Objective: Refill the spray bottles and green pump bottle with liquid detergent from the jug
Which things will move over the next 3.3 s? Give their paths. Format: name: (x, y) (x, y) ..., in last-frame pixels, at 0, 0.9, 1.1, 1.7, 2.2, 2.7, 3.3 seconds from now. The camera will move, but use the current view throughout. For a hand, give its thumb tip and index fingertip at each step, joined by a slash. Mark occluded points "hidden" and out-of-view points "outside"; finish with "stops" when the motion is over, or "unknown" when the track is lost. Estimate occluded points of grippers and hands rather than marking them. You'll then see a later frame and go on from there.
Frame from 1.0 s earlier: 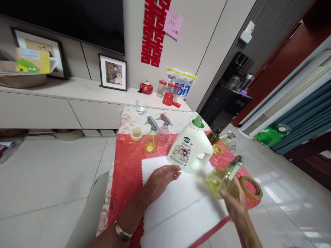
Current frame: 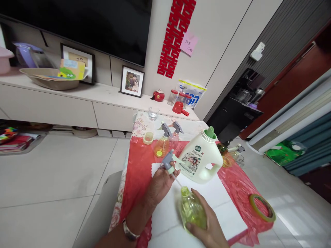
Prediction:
round yellow spray bottle: (192, 211) (233, 139) (230, 137) (226, 130) (226, 120) (227, 123) (225, 191)
right hand: (189, 223)/(193, 190) (229, 146)/(232, 127) (229, 144)/(227, 125) (236, 133)/(219, 122) (227, 125)/(215, 122) (234, 128)/(217, 122) (227, 200)/(222, 177)

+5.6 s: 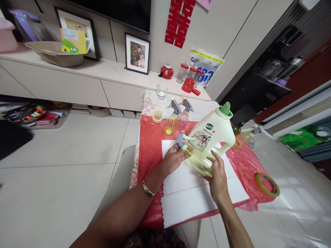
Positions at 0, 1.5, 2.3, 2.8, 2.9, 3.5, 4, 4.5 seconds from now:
round yellow spray bottle: hidden (193, 166) (172, 138) stops
gray trigger spray head: (182, 142) (196, 143) (182, 125) stops
ribbed yellow spray bottle: (238, 141) (238, 141) (238, 141) (238, 141) (238, 141) (247, 143) (203, 195) (198, 181)
gray trigger spray head: (254, 130) (254, 130) (254, 130) (254, 130) (254, 130) (269, 134) (217, 166) (189, 153)
left hand: (185, 149)/(184, 144) (187, 152)/(191, 148) (191, 190)/(199, 196) (196, 176)/(201, 177) (196, 175)/(201, 175) (196, 171)/(201, 170) (198, 167)/(207, 167) (193, 167)/(195, 157)

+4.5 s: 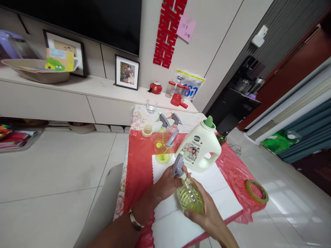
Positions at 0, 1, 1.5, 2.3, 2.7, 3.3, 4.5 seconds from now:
ribbed yellow spray bottle: (190, 197) (217, 150) (229, 128) (228, 111) (229, 108) (230, 114) (208, 186)
gray trigger spray head: (179, 167) (179, 170) (184, 174) (185, 171) (184, 171) (183, 170) (182, 166)
left hand: (184, 182)/(187, 170) (183, 180)/(186, 171) (190, 184)/(193, 175) (190, 180)/(193, 174) (190, 179)/(191, 175) (188, 178)/(189, 174) (188, 174)/(187, 167)

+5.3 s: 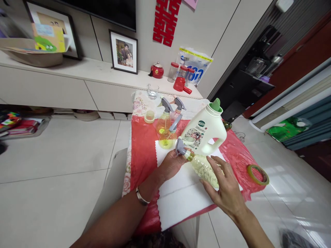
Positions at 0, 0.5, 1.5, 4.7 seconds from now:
ribbed yellow spray bottle: (206, 171) (208, 176) (202, 171) (187, 123)
gray trigger spray head: (182, 149) (181, 146) (180, 144) (197, 109)
left hand: (189, 156)/(190, 152) (187, 155)/(188, 152) (185, 153)/(186, 149) (193, 170)/(198, 164)
right hand: (205, 179)/(208, 158) (216, 161)/(203, 161) (219, 165)/(206, 158) (227, 127)/(235, 125)

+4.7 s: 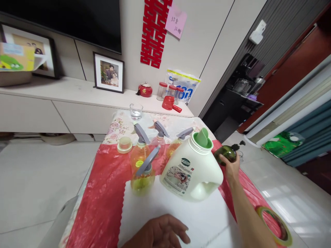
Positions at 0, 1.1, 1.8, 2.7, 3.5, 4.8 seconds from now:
dark green pump bottle: (225, 155) outside (270, 193) (228, 139) (224, 125) outside
black pump head with tube: (238, 146) (149, 225) (163, 223) (167, 227) (167, 220) (155, 208)
left hand: outside/(184, 232) outside/(158, 218) (165, 243)/(172, 214) (172, 246)/(178, 220) (171, 236)/(172, 219) (162, 220)/(162, 201)
right hand: (223, 155)/(233, 150) outside/(190, 226) (247, 193)/(259, 147) (241, 139)/(210, 120) (233, 126)/(204, 120) outside/(209, 219)

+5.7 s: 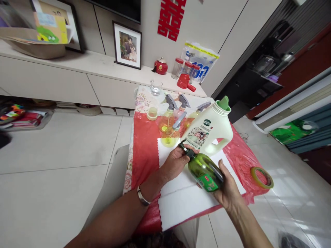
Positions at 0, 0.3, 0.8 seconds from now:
dark green pump bottle: (210, 167) (206, 165) (185, 167)
left hand: (191, 157)/(190, 150) (188, 152)/(188, 146) (189, 164)/(189, 153)

